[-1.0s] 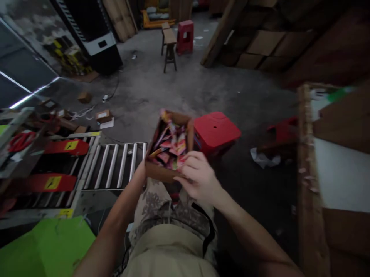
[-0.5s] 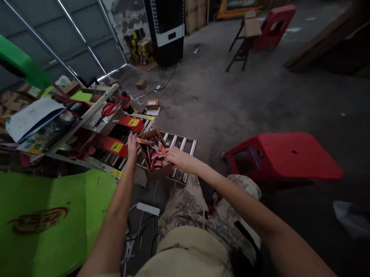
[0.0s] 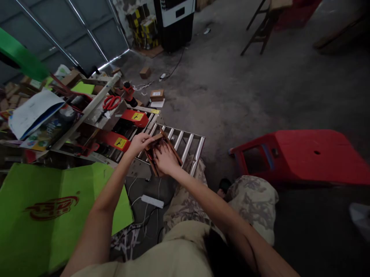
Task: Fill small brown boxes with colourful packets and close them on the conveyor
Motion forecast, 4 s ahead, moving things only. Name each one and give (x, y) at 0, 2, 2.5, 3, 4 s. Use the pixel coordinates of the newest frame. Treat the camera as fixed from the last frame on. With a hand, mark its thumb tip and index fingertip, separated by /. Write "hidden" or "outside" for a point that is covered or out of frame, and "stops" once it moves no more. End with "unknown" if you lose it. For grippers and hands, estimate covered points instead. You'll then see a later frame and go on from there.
small brown box of packets: hidden hidden hidden (166, 147) (176, 154)
left hand: (154, 139)/(152, 140) (192, 158)/(187, 145) (292, 161)/(310, 189) (149, 137)/(154, 136) (172, 142)/(170, 142)

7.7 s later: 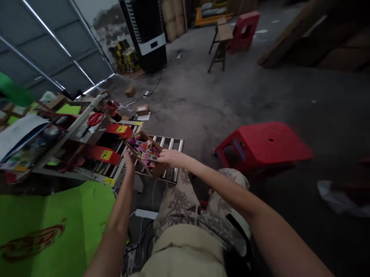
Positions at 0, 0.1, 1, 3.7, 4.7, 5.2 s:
small brown box of packets: hidden hidden hidden (141, 156) (144, 153) (149, 157)
right hand: (164, 162)/(160, 162) (158, 165)/(155, 160) (153, 157)/(154, 144) (153, 172)/(152, 166) (143, 156)/(139, 152) (144, 159)/(141, 158)

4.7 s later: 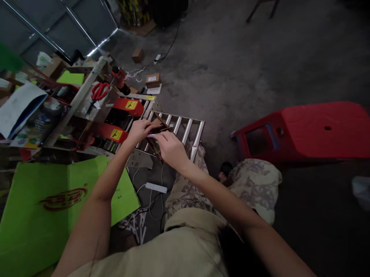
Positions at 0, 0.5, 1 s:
small brown box of packets: (159, 138) (164, 141) (165, 144)
left hand: (155, 126)/(153, 130) (155, 121)/(154, 130) (158, 120)/(157, 120)
right hand: (159, 142)/(153, 137) (158, 144)/(154, 143) (170, 138)/(171, 124)

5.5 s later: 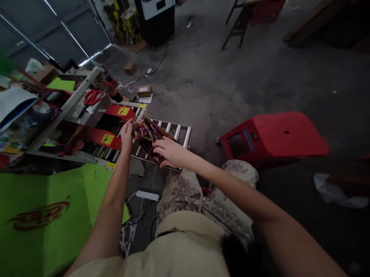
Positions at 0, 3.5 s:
right hand: (159, 164)/(153, 153) (170, 151)/(166, 152)

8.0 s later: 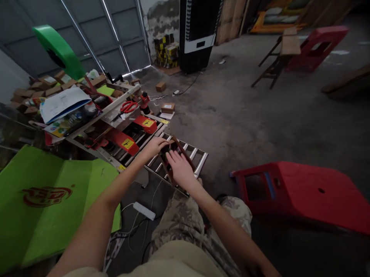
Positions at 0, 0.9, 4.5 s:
left hand: (167, 142)/(168, 145) (167, 137)/(168, 135) (150, 136)/(157, 136)
right hand: (174, 164)/(168, 153) (177, 166)/(181, 151) (177, 182)/(175, 173)

